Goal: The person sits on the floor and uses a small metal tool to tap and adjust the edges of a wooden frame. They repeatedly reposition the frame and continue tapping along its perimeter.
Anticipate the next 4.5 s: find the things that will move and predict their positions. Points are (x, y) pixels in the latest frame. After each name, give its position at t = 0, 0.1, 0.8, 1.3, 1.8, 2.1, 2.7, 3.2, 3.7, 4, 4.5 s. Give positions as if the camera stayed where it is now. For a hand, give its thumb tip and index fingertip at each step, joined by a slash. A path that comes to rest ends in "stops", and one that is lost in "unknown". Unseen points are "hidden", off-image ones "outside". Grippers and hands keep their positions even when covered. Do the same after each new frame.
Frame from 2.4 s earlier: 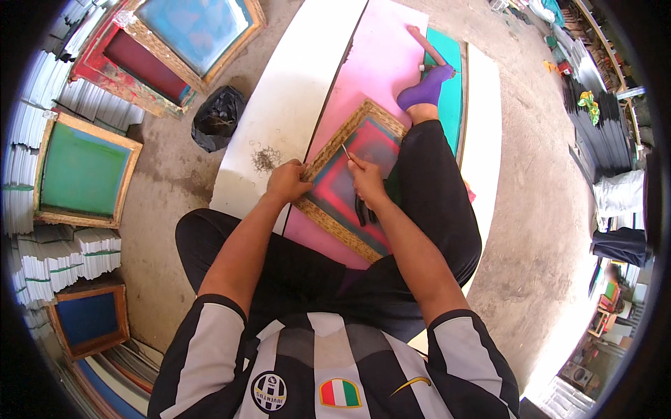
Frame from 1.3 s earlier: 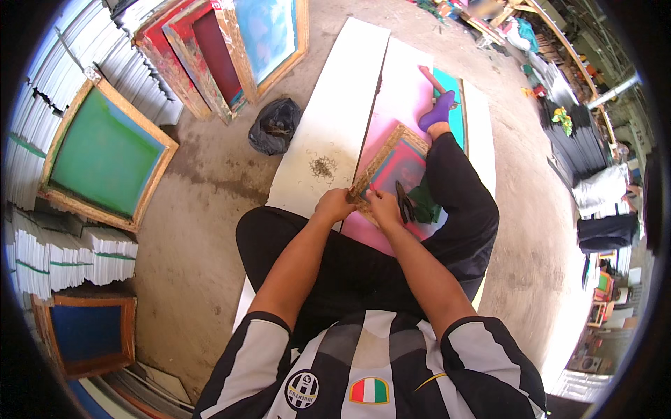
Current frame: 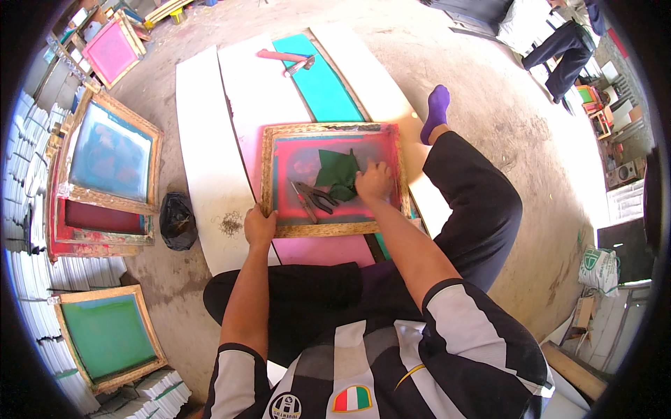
wooden screen frame with pink mesh: (333, 179) (336, 179) (320, 169) (319, 168) (326, 170) (328, 168) (333, 165) (335, 164) (337, 164) (333, 163) (325, 164)
left hand: (276, 214)/(260, 206) (276, 211)/(261, 205) (277, 218)/(262, 213) (280, 211)/(254, 198) (286, 218)/(260, 206) (290, 217)/(263, 205) (306, 217)/(276, 208) (308, 216)/(276, 207) (306, 217)/(277, 207) (305, 219)/(277, 208) (297, 211)/(275, 206)
right hand: (360, 174)/(370, 160) (377, 169)/(387, 152) (373, 138)/(373, 124) (398, 150)/(407, 146) (416, 154)/(425, 153) (426, 164)/(439, 162) (399, 176)/(420, 165) (385, 204)/(404, 170) (408, 170)/(431, 154) (398, 176)/(419, 154) (398, 157)/(408, 153)

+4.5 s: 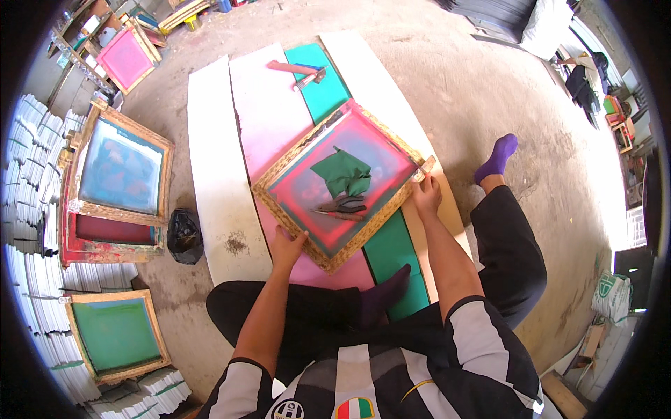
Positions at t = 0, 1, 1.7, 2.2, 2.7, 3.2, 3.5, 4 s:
wooden screen frame with pink mesh: (342, 183) (345, 183) (334, 181) (333, 174) (319, 160) stops
black-handled pliers: (342, 205) (342, 205) (342, 205) (342, 205) (342, 205) (328, 174) (330, 176) (359, 199)
left hand: (308, 230)/(287, 223) (303, 230)/(282, 220) (285, 231)/(289, 214) (291, 225)/(292, 209) (291, 219)/(278, 195) (304, 222)/(300, 202) (307, 219)/(303, 202) (315, 228)/(308, 206)
right hand: (419, 179)/(431, 174) (411, 155)/(416, 143) (392, 158)/(403, 137) (390, 173)/(404, 154) (362, 175)/(359, 157) (351, 175)/(343, 166) (351, 179)/(348, 170) (361, 191)/(366, 186)

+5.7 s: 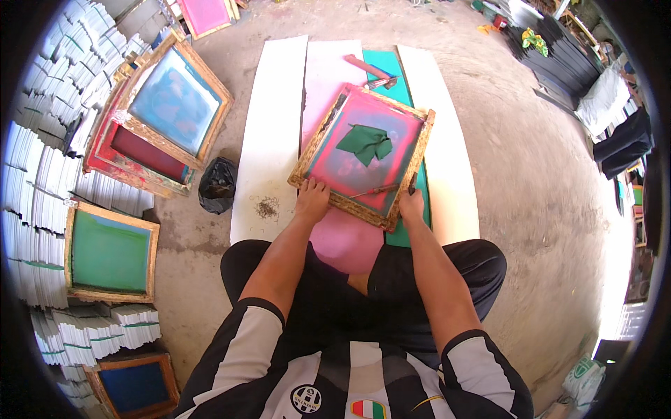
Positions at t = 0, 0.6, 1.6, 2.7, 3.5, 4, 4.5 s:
wooden screen frame with pink mesh: (363, 154) (337, 146) stops
black-handled pliers: (411, 192) (401, 171) (393, 213) (396, 213) (390, 221) (393, 220) (386, 216)
left hand: (327, 207)/(327, 185) (318, 202)/(316, 193) (377, 230)/(380, 201) (376, 230)/(383, 203) (377, 227)/(384, 203) stops
right hand: (405, 188)/(410, 192) (398, 174)/(401, 178) (388, 222)/(394, 220) (390, 222)/(397, 223) (390, 223)/(390, 229) stops

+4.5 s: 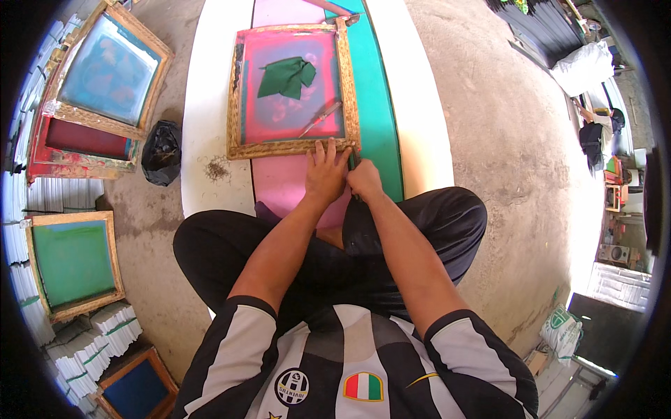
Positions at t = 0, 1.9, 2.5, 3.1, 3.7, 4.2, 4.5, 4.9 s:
black-handled pliers: (354, 164) (256, 161) (282, 156) (313, 134) (317, 137) (319, 135) (313, 140) (351, 145)
left hand: (344, 172)/(349, 147) (236, 138)/(241, 144) (223, 169)/(216, 170) (240, 200)/(256, 185) (245, 210)/(250, 179) (244, 184)/(237, 154) (238, 169)/(231, 145) (285, 155)/(282, 135)
right hand: (356, 171)/(356, 171) (261, 172)/(256, 167) (280, 166)/(280, 154) (310, 144)/(315, 129) (313, 147)/(320, 128) (315, 147)/(321, 129) (310, 151)/(316, 134) (344, 152)/(350, 149)

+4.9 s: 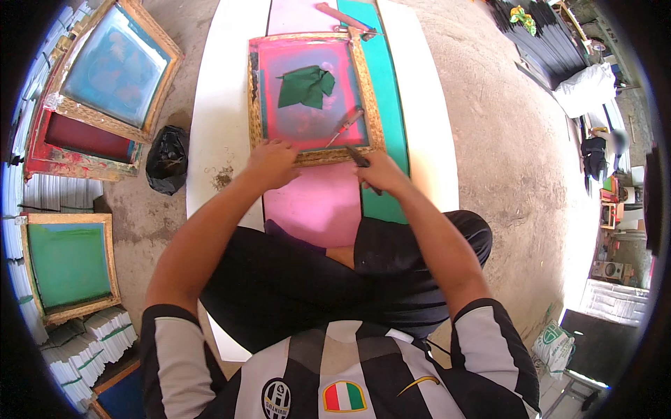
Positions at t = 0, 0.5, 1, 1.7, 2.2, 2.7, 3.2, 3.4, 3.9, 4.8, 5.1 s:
black-handled pliers: (362, 166) (384, 179) (380, 176) (379, 163) (357, 180) (375, 173) (375, 173) (374, 170) (359, 169) (245, 187) (257, 189)
left hand: (296, 173)/(293, 151) (330, 179)/(326, 150) (332, 178)/(328, 150) (333, 175)/(327, 150) (340, 158)/(339, 164) (309, 147)/(308, 153) (307, 147)/(307, 154) (308, 148)/(307, 154) (317, 153)/(317, 158) (228, 176)/(227, 185) (230, 177)/(218, 182)
right hand: (355, 173)/(360, 169) (378, 163)/(373, 172) (376, 159)/(368, 171) (375, 172)/(378, 172) (355, 189)/(358, 183) (374, 159)/(363, 170) (366, 174)/(367, 173) (368, 176)/(367, 168) (361, 178)/(363, 167) (247, 200)/(254, 193) (251, 196)/(259, 196)

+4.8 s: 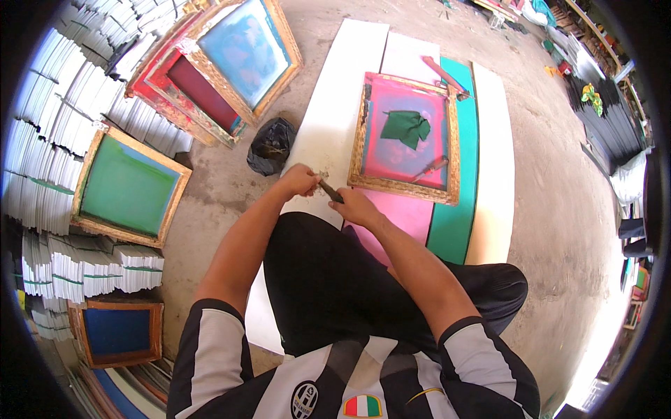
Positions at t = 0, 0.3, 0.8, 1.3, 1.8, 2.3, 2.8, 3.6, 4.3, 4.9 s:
black-handled pliers: (332, 194) (340, 200) (404, 208) (438, 220) (454, 226) (448, 227) (447, 224) (450, 219) (450, 221) (446, 225)
left hand: (321, 179)/(316, 187) (319, 182)/(306, 184) (402, 192)/(397, 199) (408, 217)/(409, 205) (414, 232)/(420, 218) (431, 227)/(444, 200) stops
right hand: (331, 205)/(338, 202) (334, 204)/(339, 207) (395, 208)/(395, 200) (436, 213)/(434, 214) (450, 223)/(450, 221) (444, 225)/(444, 224) (445, 227)/(446, 226) (450, 227)/(452, 225) (447, 229)/(451, 227) (438, 228)/(441, 224)

